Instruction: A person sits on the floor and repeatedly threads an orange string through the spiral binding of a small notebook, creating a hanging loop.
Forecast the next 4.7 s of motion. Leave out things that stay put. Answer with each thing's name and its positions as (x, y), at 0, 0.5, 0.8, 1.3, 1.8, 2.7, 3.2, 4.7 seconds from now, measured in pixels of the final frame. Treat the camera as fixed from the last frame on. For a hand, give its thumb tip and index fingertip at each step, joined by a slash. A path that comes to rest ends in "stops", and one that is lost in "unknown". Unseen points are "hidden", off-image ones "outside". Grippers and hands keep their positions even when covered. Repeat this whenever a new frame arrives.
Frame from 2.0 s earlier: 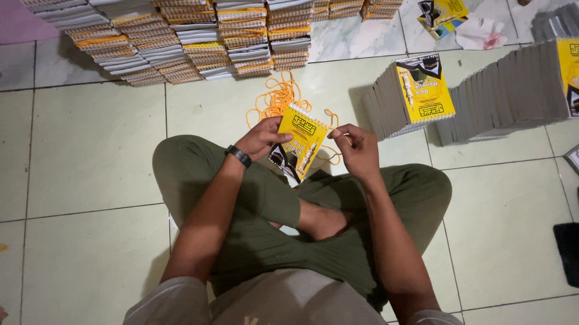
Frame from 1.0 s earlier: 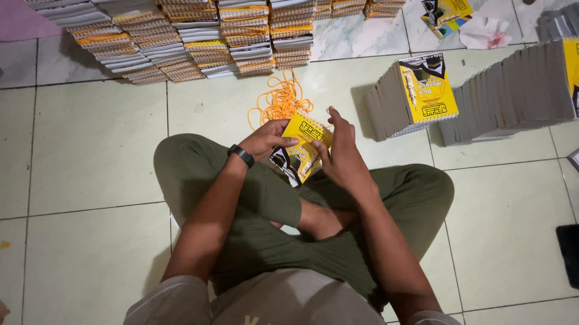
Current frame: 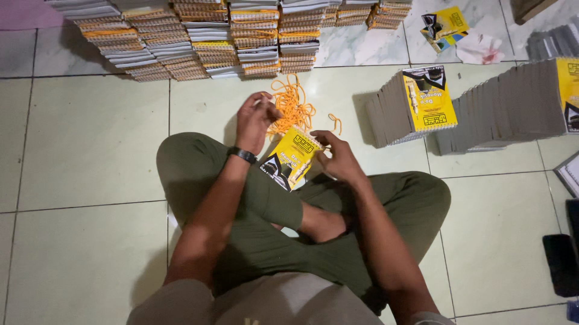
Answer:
orange string: (308, 135) (329, 133) (331, 134) (312, 143) (313, 138) (316, 151) stops
left hand: (266, 98)/(269, 97) (251, 93)/(254, 91) (296, 119)/(300, 119) (316, 136)/(320, 130) (312, 132)/(314, 130) (288, 110)/(290, 108) (286, 110)/(288, 108) (318, 148)/(318, 149)
right hand: (316, 152)/(311, 133) (372, 124)/(369, 120) (353, 120)/(357, 109) (319, 135)/(324, 119) (316, 138)/(320, 123) (326, 182)/(330, 177) (325, 184)/(333, 179) (318, 147)/(318, 137)

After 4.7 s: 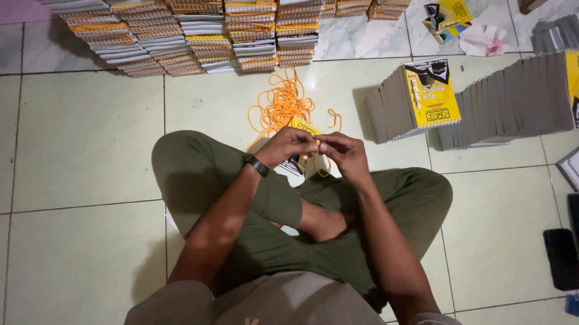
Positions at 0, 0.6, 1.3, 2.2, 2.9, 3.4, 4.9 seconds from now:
left hand: (318, 148)/(318, 148) (315, 145)/(315, 138) (316, 135)/(317, 135) (314, 139)/(319, 135) (315, 138)/(318, 135) (316, 139)/(321, 139) (313, 141)/(310, 138)
right hand: (319, 146)/(319, 136) (325, 142)/(326, 142) (314, 146)/(315, 149) (322, 137)/(323, 137) (321, 139)/(319, 137) stops

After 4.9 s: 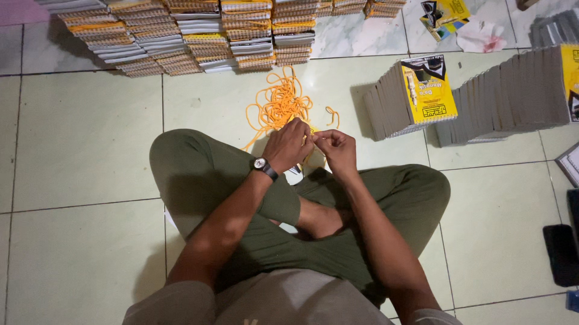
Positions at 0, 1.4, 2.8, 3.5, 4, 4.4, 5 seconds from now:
left hand: (309, 138)/(306, 135) (313, 142)/(314, 138) (312, 144)/(315, 140) (316, 151)/(315, 151) (309, 143)/(310, 141) (311, 143)/(311, 141) (305, 143)/(309, 139)
right hand: (310, 138)/(314, 135) (317, 136)/(318, 139) (322, 137)/(320, 137) (319, 134)/(310, 129) (310, 144)/(316, 139) (318, 146)/(320, 146) (314, 143)/(316, 119)

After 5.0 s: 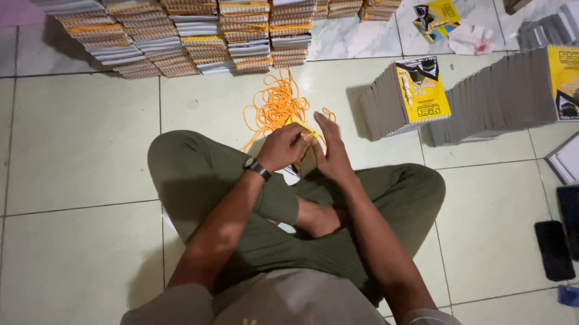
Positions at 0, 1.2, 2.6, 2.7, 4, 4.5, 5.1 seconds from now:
yellow spiral notebook: (293, 146) (279, 119) (281, 173) (280, 172) (310, 186) (311, 202) (309, 203)
orange string: (313, 138) (355, 119) (313, 148) (313, 147) (316, 173) (324, 173) (322, 172)
left hand: (304, 140)/(308, 136) (264, 103)/(271, 102) (265, 147)/(274, 138) (264, 148)/(272, 140) (316, 189)/(307, 176) (316, 173)/(314, 175) (315, 176)/(314, 172)
right hand: (313, 139)/(315, 116) (444, 148)/(440, 145) (364, 144)/(349, 135) (367, 144)/(357, 133) (317, 172)/(312, 162) (323, 175)/(321, 164) (322, 174)/(324, 168)

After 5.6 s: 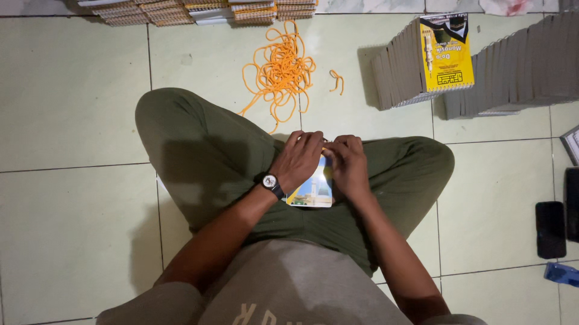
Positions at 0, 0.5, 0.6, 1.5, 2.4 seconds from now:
yellow spiral notebook: (310, 177) (311, 177) (310, 177) (310, 179) (324, 153)
orange string: (324, 149) (323, 148) (322, 148) (323, 152) (330, 135)
left hand: (319, 148)/(319, 144) (317, 146)/(317, 146) (318, 149)/(319, 145) (317, 151)/(317, 149) (331, 139)/(336, 120)
right hand: (325, 149)/(325, 147) (327, 164)/(325, 150) (326, 159)/(325, 148) (319, 158)/(326, 150) (339, 153)/(339, 114)

